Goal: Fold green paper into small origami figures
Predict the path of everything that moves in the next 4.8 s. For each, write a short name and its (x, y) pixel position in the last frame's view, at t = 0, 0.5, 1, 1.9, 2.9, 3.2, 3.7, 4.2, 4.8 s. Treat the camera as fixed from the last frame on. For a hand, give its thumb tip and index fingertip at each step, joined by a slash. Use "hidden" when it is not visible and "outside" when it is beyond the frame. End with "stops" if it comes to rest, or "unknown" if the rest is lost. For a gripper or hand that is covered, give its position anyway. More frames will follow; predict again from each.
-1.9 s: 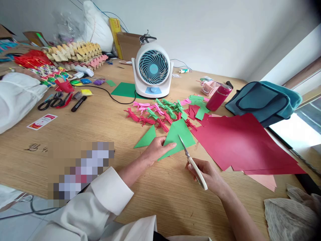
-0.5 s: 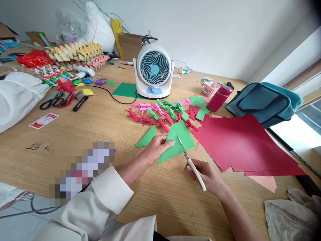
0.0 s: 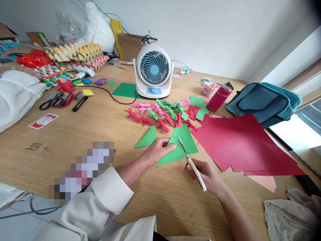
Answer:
white-handled scissors: (191, 163) (190, 163) (190, 163) (190, 163) (189, 164) (190, 164) (190, 164) (190, 165) (203, 147)
green folded paper triangle: (178, 147) (177, 147) (177, 149) (176, 150) (175, 151) (175, 153) (175, 156) (175, 157) (174, 151)
green paper offcut strip: hidden hidden hidden hidden hidden (187, 140) (188, 141) (184, 139) (198, 161)
left hand: (179, 146)/(176, 150) (179, 144)/(174, 149) (175, 141)/(162, 147) (176, 140)/(164, 147) (175, 139)/(162, 147) (176, 142)/(163, 149) (179, 144)/(165, 151) (178, 144)/(165, 151) (175, 141)/(163, 147)
right hand: (185, 166)/(189, 175) (184, 166)/(188, 175) (184, 167)/(188, 175) (183, 165)/(185, 174) (182, 166)/(186, 175) (183, 166)/(187, 174) (182, 166)/(189, 175) (182, 167)/(187, 175) (202, 155)/(208, 160)

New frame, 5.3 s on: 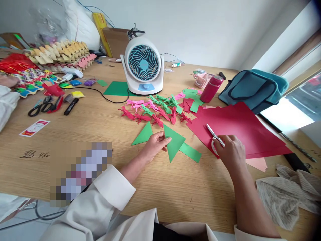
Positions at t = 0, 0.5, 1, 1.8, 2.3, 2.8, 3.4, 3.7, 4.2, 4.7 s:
green folded paper triangle: (173, 141) (177, 142) (172, 137) (157, 124) (160, 128) (173, 139) (173, 132) (183, 135) (180, 146) (182, 145)
green paper offcut strip: (191, 153) (191, 153) (191, 153) (188, 149) (193, 147) (198, 105) (196, 108) stops
left hand: (173, 139)/(170, 141) (181, 148)/(174, 151) (176, 142)/(170, 149) (162, 129)/(158, 132) (163, 133)/(159, 139) (175, 142)/(167, 147) (172, 136)/(166, 144) (167, 133)/(166, 135) (173, 139)/(174, 137) (174, 137)/(178, 134)
right hand: (213, 138)/(215, 139) (177, 153)/(179, 157) (182, 150)/(185, 155) (187, 154)/(188, 146) (191, 150)/(193, 145) (198, 102)/(202, 99) (177, 139)/(181, 144) (187, 142)/(189, 143) (189, 150)/(185, 143) (191, 152)/(189, 144)

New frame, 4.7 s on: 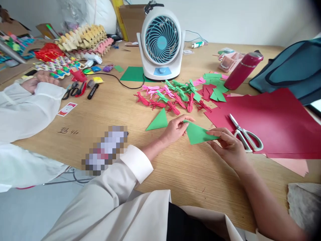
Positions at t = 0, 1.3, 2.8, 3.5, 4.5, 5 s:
left hand: (189, 124)/(194, 122) (194, 136)/(196, 125) (195, 141)/(197, 130) (191, 138)/(196, 133) (195, 137)/(190, 133) (192, 134)/(189, 129)
right hand: (208, 142)/(206, 134) (211, 138)/(209, 133) (212, 134)/(209, 131) (210, 135)/(207, 133) (201, 141)/(200, 138) (206, 141)/(206, 139)

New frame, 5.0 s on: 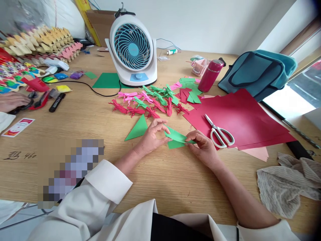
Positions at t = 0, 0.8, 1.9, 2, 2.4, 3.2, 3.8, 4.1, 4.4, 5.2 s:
green folded paper triangle: (177, 139) (177, 148) (176, 152) stops
left hand: (172, 139)/(169, 134) (176, 150)/(174, 150) (175, 152)/(172, 154) (175, 151)/(172, 154) (172, 147)/(171, 149) (171, 146)/(170, 148) (171, 145)/(170, 147) (171, 145)/(170, 147) (170, 145)/(170, 147) (171, 144)/(174, 141)
right hand: (187, 144)/(186, 142) (185, 148)/(183, 148) (182, 153)/(183, 157) (183, 153)/(183, 156) (183, 151)/(184, 155) (195, 166)/(187, 156) (195, 165)/(187, 154) (194, 164)/(187, 153) (192, 163)/(184, 152) (185, 164)/(180, 151)

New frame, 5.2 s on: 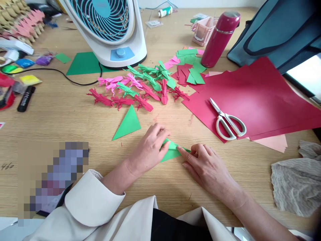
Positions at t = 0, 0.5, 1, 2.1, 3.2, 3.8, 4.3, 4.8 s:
green folded paper triangle: (171, 150) (165, 142) (164, 141) (168, 144) (165, 143) (164, 141) (164, 142) (168, 145)
left hand: (166, 142)/(171, 138) (171, 162)/(178, 150) (171, 162)/(178, 150) (170, 162)/(178, 150) (170, 162)/(177, 150) (172, 162)/(177, 150) (171, 162)/(177, 149) (170, 162)/(170, 149)
right hand: (185, 163)/(178, 148) (184, 163)/(178, 148) (186, 165)/(180, 150) (191, 165)/(189, 151) (186, 164)/(183, 152) (183, 164)/(178, 151) stops

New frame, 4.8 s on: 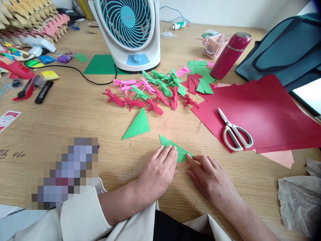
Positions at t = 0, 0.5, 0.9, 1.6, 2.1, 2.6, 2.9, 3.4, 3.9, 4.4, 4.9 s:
green folded paper triangle: (176, 149) (174, 152) (175, 152) (175, 152) (171, 148) (169, 144) (172, 150) (175, 157) (176, 157) (169, 139) (177, 134)
left hand: (177, 166)/(178, 153) (168, 162)/(167, 151) (168, 161)/(167, 153) (168, 155)/(169, 145) (170, 148)/(163, 143) (172, 151)/(169, 149) (170, 153)/(168, 153) (165, 158)/(177, 156) (166, 159)/(180, 156) (165, 140)/(157, 147) (161, 138)/(164, 139)
right hand: (190, 170)/(187, 156) (191, 170)/(187, 156) (194, 167)/(190, 157) (186, 159)/(189, 155) (178, 153)/(182, 157) (171, 154)/(175, 157) (180, 152)/(177, 153) (200, 143)/(191, 133) (191, 141)/(191, 141) (190, 145)/(189, 145) (198, 136)/(201, 146)

